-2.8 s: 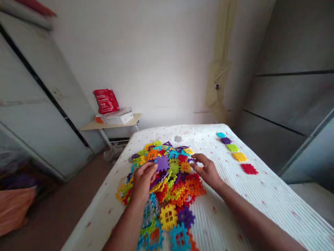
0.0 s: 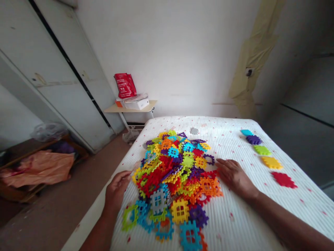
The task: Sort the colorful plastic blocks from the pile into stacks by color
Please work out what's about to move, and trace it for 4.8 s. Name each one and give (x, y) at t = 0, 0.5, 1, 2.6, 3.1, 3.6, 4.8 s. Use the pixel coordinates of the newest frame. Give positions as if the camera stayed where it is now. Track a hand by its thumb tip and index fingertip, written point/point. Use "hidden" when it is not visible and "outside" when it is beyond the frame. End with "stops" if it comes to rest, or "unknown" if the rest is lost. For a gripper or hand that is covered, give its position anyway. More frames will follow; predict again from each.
purple open frame block: hidden (168, 175) (162, 167) (241, 139) stops
left hand: (129, 176)/(130, 173) (162, 181)/(162, 176) (158, 167)/(157, 165) unknown
right hand: (219, 172)/(214, 166) (221, 169)/(216, 164) (220, 169)/(216, 167) (240, 143)/(236, 137) (239, 142)/(238, 141) (239, 143)/(235, 140) (235, 160)/(231, 160)

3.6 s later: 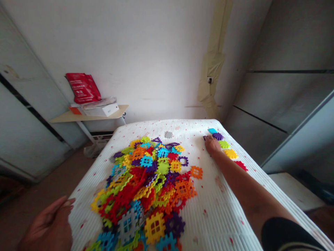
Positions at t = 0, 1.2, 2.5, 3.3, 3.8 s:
purple window block: hidden (150, 172) (161, 172) (163, 182) (156, 177)
left hand: (72, 198)/(70, 191) (142, 177)/(145, 177) (156, 185)/(160, 184) (155, 185)/(154, 182) (149, 181)/(147, 181)
right hand: (207, 141)/(205, 139) (205, 157)/(202, 158) (162, 187)/(162, 165) (166, 195)/(163, 174) (198, 144)/(200, 139)

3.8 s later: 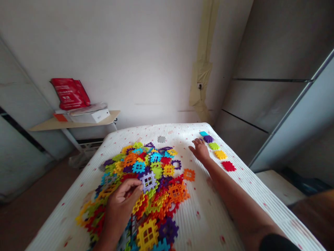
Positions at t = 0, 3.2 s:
purple open frame block: (197, 142) (189, 142)
purple window block: (148, 182) (196, 140)
left hand: (141, 187)/(140, 187) (73, 189)/(69, 187)
right hand: (190, 147)/(192, 142) (197, 142)/(195, 140)

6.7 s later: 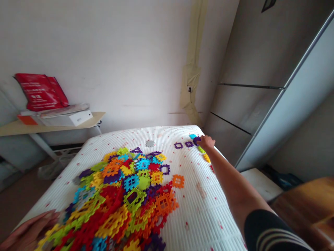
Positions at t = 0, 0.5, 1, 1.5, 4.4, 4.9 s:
right hand: (198, 142)/(200, 140) (198, 142)/(200, 141) (197, 142)/(200, 140) (145, 163)/(142, 162) (196, 141)/(200, 139) (195, 141)/(199, 136)

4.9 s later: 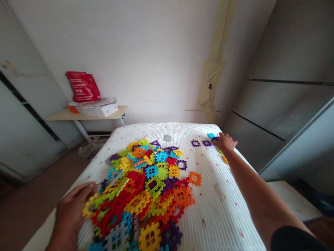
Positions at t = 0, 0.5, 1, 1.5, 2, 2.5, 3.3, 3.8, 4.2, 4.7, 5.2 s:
light blue window block: (151, 172) (151, 172) (151, 172) (151, 172) (151, 172) (151, 172) (158, 167) (159, 166) (161, 158) hidden hidden
right hand: (214, 140)/(218, 136) (197, 178)/(192, 174) (196, 185)/(192, 182) (198, 181)/(194, 179) stops

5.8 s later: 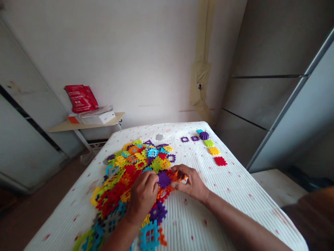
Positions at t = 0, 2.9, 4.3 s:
solid purple square block: (164, 180) (203, 134) (203, 134)
right hand: (172, 183)/(172, 172) (188, 148)/(186, 146) (181, 159)/(181, 163)

